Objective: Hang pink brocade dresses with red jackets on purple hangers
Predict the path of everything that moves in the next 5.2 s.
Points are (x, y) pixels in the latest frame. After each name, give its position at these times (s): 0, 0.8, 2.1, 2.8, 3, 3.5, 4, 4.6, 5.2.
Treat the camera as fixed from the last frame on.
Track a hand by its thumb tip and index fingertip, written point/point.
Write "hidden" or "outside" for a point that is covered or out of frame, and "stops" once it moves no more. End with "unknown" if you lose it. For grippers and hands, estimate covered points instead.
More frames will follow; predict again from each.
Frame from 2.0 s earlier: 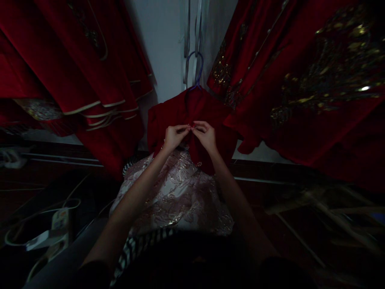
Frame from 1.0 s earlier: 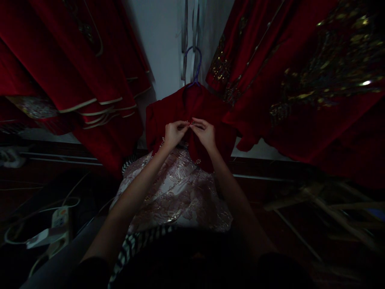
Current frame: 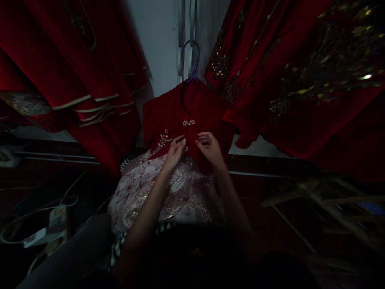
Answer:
left hand: (185, 141)/(188, 141) (175, 144)/(166, 132) (167, 136)/(167, 133) (170, 135)/(169, 132) (168, 138)/(166, 134) (169, 149)/(163, 136) (165, 148)/(166, 140) (168, 148)/(155, 134) (161, 144)/(159, 142)
right hand: (197, 142)/(198, 136) (184, 147)/(188, 142) (170, 133)/(173, 132) (172, 130)/(173, 130) (177, 134)/(177, 134) (190, 150)/(191, 146) (188, 152)/(188, 148) (187, 154)/(187, 151) (186, 154)/(188, 152)

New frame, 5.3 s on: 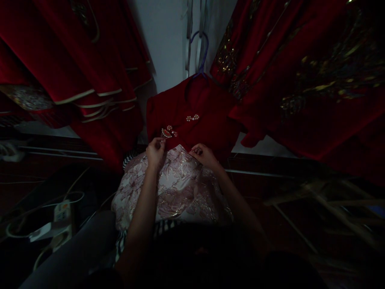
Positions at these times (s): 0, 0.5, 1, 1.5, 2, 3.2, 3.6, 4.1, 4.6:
left hand: (165, 141)/(164, 140) (164, 142)/(165, 138) (168, 147)/(162, 136) (168, 148)/(162, 141) (174, 153)/(169, 147) (183, 148)/(179, 147) (185, 148)/(182, 148) (182, 148)/(182, 147) (182, 150)/(180, 149)
right hand: (191, 152)/(193, 151) (191, 153)/(192, 151) (190, 153)/(192, 151) (195, 147)/(196, 146) (195, 147)/(196, 147) (186, 146)/(187, 145) (187, 145)/(189, 143) (186, 145)/(187, 144) (186, 147)/(186, 145)

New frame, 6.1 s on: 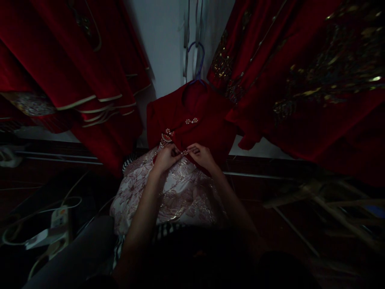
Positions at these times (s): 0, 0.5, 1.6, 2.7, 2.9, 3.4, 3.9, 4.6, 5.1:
left hand: (183, 155)/(179, 152) (182, 156)/(181, 153) (184, 155)/(180, 155) (171, 137)/(172, 137) (171, 135)/(173, 136) (174, 136)/(173, 136) (173, 132)/(175, 135) (197, 124)/(196, 121) (196, 117)/(195, 120)
right hand: (189, 150)/(188, 149) (187, 153)/(185, 151) (186, 154)/(185, 152) (189, 160)/(188, 157) (188, 159)/(187, 156) (189, 158)/(187, 156) (188, 160)/(187, 157) (192, 161)/(192, 159) (199, 151)/(198, 150)

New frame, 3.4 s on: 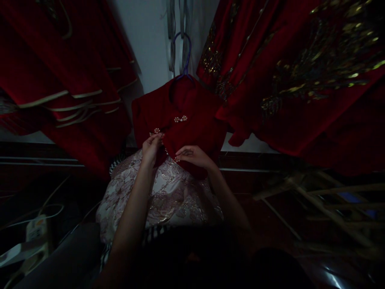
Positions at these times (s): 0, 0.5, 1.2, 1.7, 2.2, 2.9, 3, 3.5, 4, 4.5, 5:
red jacket with pearl clasps: (180, 120) (179, 120) (180, 121) (181, 118) (181, 120) (179, 120) (180, 114) (180, 103) (184, 104) (183, 107) (158, 128)
pink brocade dress: (162, 190) (162, 190) (162, 190) (162, 190) (162, 190) (162, 190) (162, 190) (162, 190) (170, 182) (171, 175) (171, 178)
left hand: (161, 135)/(161, 135) (160, 131)/(163, 134) (186, 122)/(184, 119) (184, 115)/(183, 118) (188, 121)/(187, 115) (177, 119)/(175, 107) (174, 117)/(170, 104) (166, 115)/(156, 95) (165, 111)/(151, 93) (153, 102)/(144, 96) (146, 102)/(145, 103)
right hand: (177, 158)/(176, 156) (177, 159)/(176, 157) (180, 160)/(181, 159) (187, 150)/(186, 149) (189, 150)/(187, 149) (169, 113)/(185, 101) (176, 114)/(194, 104) (201, 104)/(208, 102) (209, 117)/(215, 113) (217, 101)/(215, 102) (225, 103)/(221, 103)

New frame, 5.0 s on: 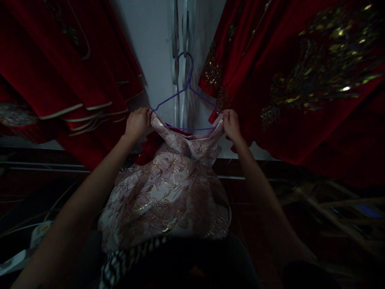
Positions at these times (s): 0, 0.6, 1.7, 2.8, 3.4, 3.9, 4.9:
left hand: (151, 113)/(150, 113) (141, 120)/(142, 119) (186, 141)/(184, 143) (185, 146)/(185, 147) (187, 149)/(186, 150) (186, 148)/(185, 149) (184, 149)/(183, 151)
right hand: (226, 113)/(222, 113) (230, 115)/(225, 114) (225, 143)/(221, 144) (234, 139)/(226, 137) (217, 137)/(213, 139) (239, 135)/(234, 134) (231, 125)/(226, 128)

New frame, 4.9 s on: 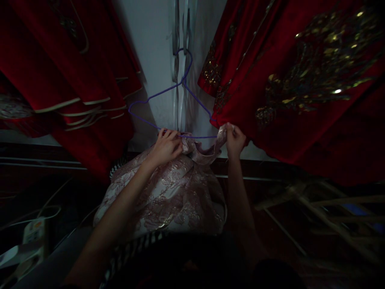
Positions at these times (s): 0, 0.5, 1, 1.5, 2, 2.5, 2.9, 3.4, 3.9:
left hand: (182, 147)/(181, 148) (184, 147)/(183, 147) (168, 132)/(169, 133) (128, 120)/(129, 123) (127, 119)/(128, 121) (126, 111)/(128, 113) (128, 106)/(130, 103) (125, 116)/(124, 114) (133, 108)/(132, 107)
right hand: (228, 124)/(224, 127) (214, 106)/(210, 112) (210, 109)/(207, 117) (217, 105)/(215, 113) (217, 106)/(213, 111) stops

